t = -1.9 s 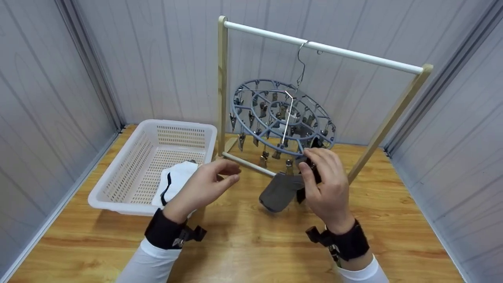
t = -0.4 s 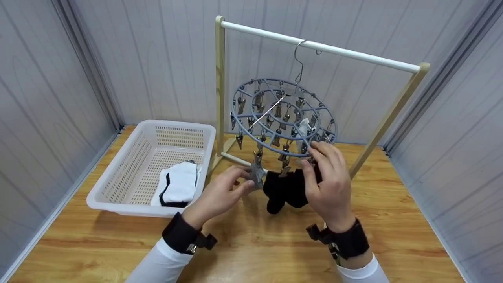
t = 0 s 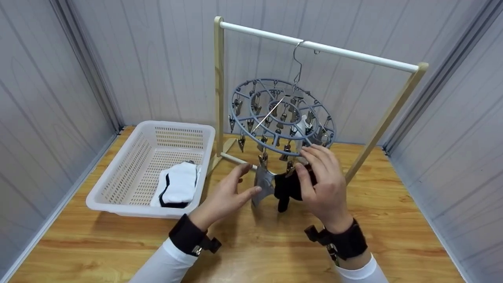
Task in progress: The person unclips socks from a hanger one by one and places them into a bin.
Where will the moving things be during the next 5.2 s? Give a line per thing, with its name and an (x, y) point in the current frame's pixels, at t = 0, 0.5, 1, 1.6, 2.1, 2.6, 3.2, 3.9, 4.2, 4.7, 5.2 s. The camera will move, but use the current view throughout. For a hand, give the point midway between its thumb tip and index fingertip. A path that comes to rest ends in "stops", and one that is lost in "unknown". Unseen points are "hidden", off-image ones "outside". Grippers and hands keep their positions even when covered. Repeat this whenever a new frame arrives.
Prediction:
gray sock: (263, 186) (263, 185) (263, 193) (261, 198) (262, 203) (265, 208) (265, 209) (265, 210) (264, 211) (258, 212) (241, 203)
left hand: (253, 174) (255, 173) (258, 175) (258, 196) (262, 200) (269, 203) (269, 203) (266, 203) (266, 204) (263, 205) (251, 195)
right hand: (297, 156) (294, 158) (293, 158) (294, 159) (281, 166) (277, 163) (273, 165) (276, 167) (276, 166) (278, 164) (281, 162)

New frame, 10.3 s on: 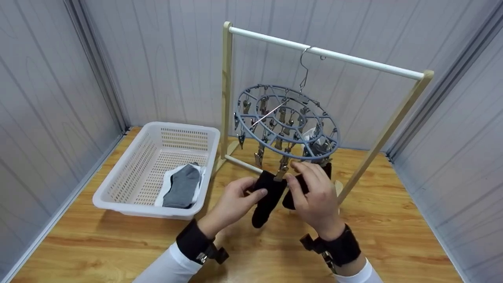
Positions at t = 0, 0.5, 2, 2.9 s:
black sock: (267, 199) (270, 203) (270, 209) (234, 184)
left hand: (264, 190) (267, 192) (265, 194) (229, 168)

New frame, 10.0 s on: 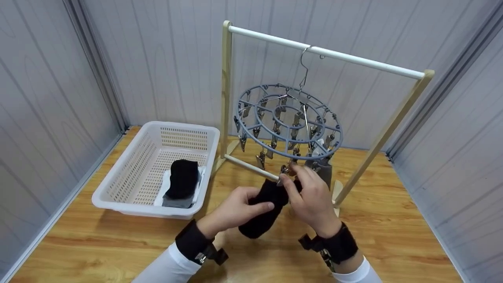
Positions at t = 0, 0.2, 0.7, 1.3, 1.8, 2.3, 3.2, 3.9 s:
black sock: (264, 209) (264, 208) (265, 209) (264, 207) (265, 207) (257, 211) (240, 196) (221, 180)
left hand: (271, 204) (271, 204) (271, 205) (270, 203) (269, 203) (263, 206) (246, 191) (226, 175)
right hand: (282, 170) (282, 169) (281, 168) (283, 171) (283, 171) (284, 171) (283, 172) (296, 166)

